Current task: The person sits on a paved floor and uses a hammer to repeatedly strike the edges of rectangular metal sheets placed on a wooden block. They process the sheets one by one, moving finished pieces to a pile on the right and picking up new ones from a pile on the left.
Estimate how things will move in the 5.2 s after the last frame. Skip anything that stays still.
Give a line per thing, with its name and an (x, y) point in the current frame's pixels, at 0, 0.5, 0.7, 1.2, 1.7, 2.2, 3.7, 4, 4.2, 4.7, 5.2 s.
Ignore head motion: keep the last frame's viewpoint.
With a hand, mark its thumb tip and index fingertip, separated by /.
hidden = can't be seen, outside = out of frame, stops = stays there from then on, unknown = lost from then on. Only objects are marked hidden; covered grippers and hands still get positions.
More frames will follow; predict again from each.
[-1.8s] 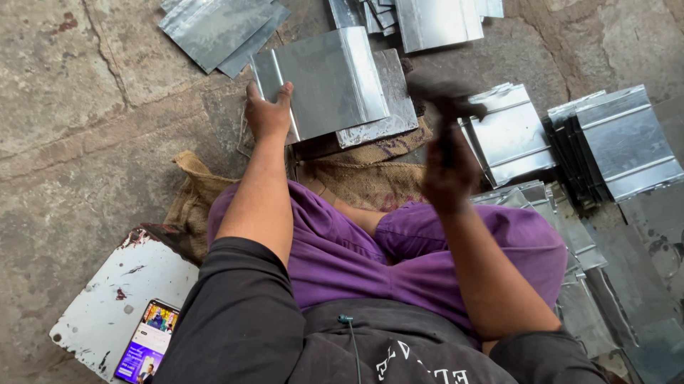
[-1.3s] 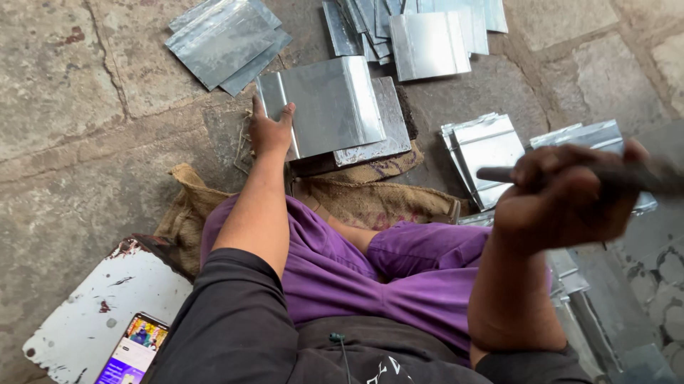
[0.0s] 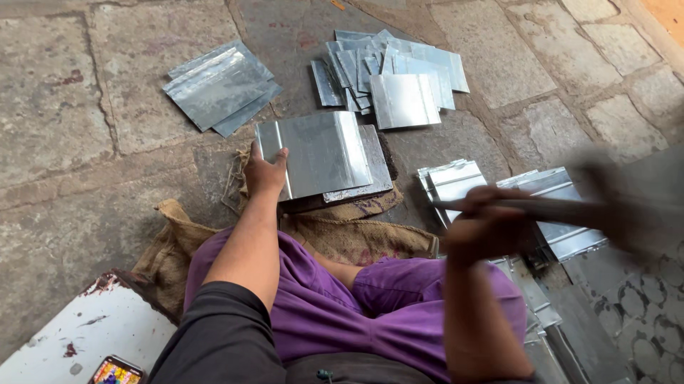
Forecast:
ball-peen hammer: (561, 211) (539, 162) (409, 190) (541, 197) (568, 160) (455, 146) (589, 185) (380, 173) (517, 135) (406, 154) (375, 175)
right hand: (438, 195)/(449, 183) (496, 190)/(489, 191) (402, 207)/(400, 206) (469, 196)/(461, 193) (510, 187)/(505, 180) (442, 184)/(443, 180) (500, 189)/(489, 180) (390, 198)/(393, 195) (493, 174)/(492, 178) (408, 185)/(416, 173) (377, 200)/(375, 196)

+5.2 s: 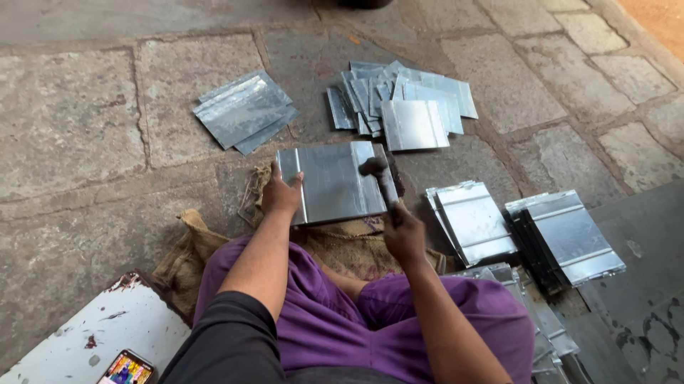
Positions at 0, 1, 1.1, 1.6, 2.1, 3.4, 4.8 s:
ball-peen hammer: (387, 190) (529, 189) (436, 192) (514, 207) (470, 163) (427, 166) (394, 182)
ribbed rectangular metal sheet: (331, 182) (330, 189) (330, 191) (328, 192) (327, 195) stops
right hand: (389, 214)/(387, 210) (466, 207)/(459, 196) (416, 206)/(410, 204) (463, 219)/(462, 203) (455, 206)/(449, 194) (414, 189)/(414, 181) (394, 206)/(398, 195)

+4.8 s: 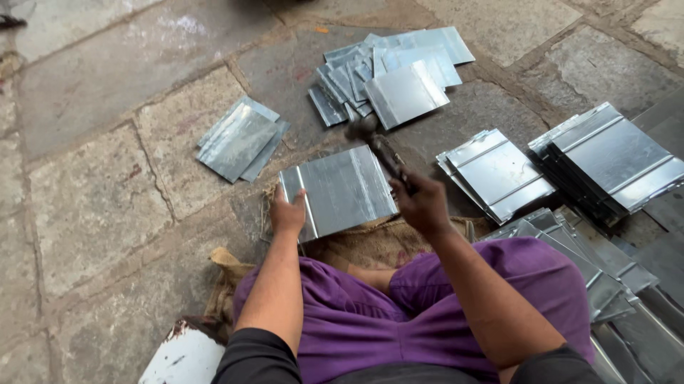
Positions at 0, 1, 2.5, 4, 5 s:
ball-peen hammer: (387, 158) (390, 161) (377, 147) (401, 166) (420, 190)
left hand: (304, 189)/(283, 181) (295, 186)/(278, 189) (299, 186)/(280, 190) (299, 186)/(286, 191) (281, 191)/(285, 198)
right hand: (394, 182)/(396, 169) (400, 190)/(399, 188) (386, 166)/(389, 158) (397, 189)/(397, 186) (417, 207)/(420, 216)

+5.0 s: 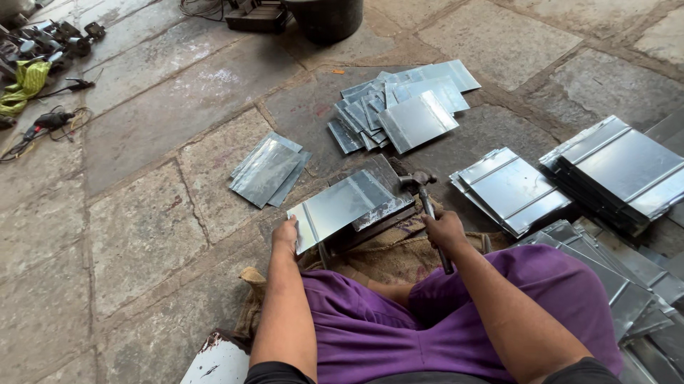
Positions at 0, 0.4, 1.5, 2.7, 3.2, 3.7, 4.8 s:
ball-peen hammer: (425, 201) (424, 147) (414, 125) (425, 196) (424, 191) (397, 201) (400, 202)
ribbed rectangular metal sheet: (338, 208) (340, 212) (345, 211) (320, 201) (350, 189) (354, 186) (342, 188)
left hand: (295, 208)/(298, 215) (313, 219)/(302, 222) (318, 218)/(298, 215) (283, 204)/(283, 200) (363, 222)/(357, 228) (328, 200)/(325, 205) (318, 201)/(301, 199)
right hand: (423, 216)/(427, 226) (425, 178)/(434, 153) (416, 161)/(424, 141) (426, 215)/(428, 217) (423, 208)/(425, 208) (416, 222)/(415, 207) (405, 222)/(413, 219)

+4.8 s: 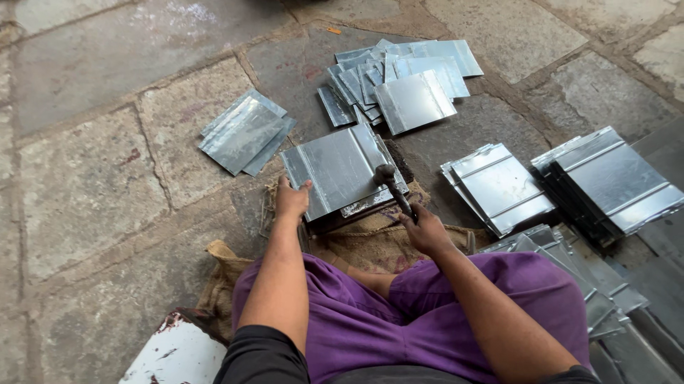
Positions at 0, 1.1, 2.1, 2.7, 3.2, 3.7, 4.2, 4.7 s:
ball-peen hammer: (398, 194) (413, 177) (398, 197) (649, 245) (592, 105) (418, 161) (417, 175) (603, 181)
ribbed rectangular metal sheet: (337, 171) (319, 179) (317, 178) (322, 182) (325, 184) (323, 181) (325, 183) (326, 190)
left hand: (310, 181)/(291, 176) (291, 173)/(266, 181) (289, 174)/(269, 182) (292, 176)/(267, 183) (295, 176)/(270, 182) (293, 176)/(266, 183) (294, 176)/(270, 182) (296, 181)/(269, 186)
right hand: (401, 216)/(408, 213) (414, 192)/(410, 205) (408, 208)/(416, 227) (502, 189)/(488, 188) (555, 159)/(522, 152) (427, 182)/(424, 196) (426, 195)/(419, 194) (516, 184)/(493, 172)

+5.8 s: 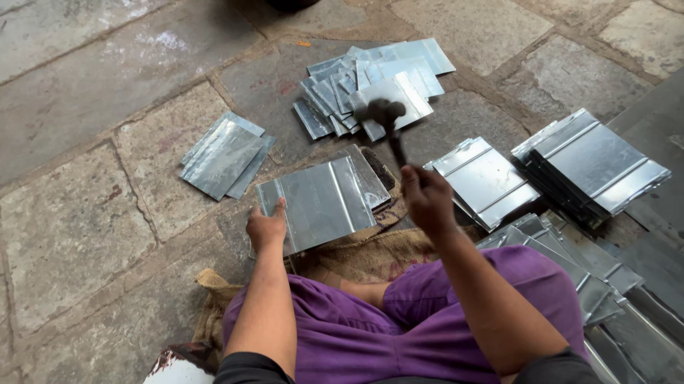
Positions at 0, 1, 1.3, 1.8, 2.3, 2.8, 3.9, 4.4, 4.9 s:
ball-peen hammer: (393, 141) (387, 155) (385, 175) (400, 183) (419, 169) (379, 186) (378, 205) (387, 191) (383, 182)
ribbed rectangular metal sheet: (315, 204) (314, 200) (314, 200) (309, 194) (327, 187) (300, 190) (291, 191) stops
left hand: (284, 199)/(265, 209) (279, 195)/(261, 206) (278, 196)/(263, 210) (263, 191)/(259, 198) (276, 210)/(273, 194) (262, 200)/(258, 208) (261, 196)/(248, 207) (264, 196)/(251, 206) (259, 195)/(243, 204)
right hand: (405, 173)/(398, 179) (401, 181)/(397, 194) (400, 197)/(396, 204) (404, 194)/(405, 199) (418, 186)/(413, 195) (390, 206)/(391, 203) (394, 215)/(398, 211) (399, 207)/(398, 213) (395, 202)/(392, 208)

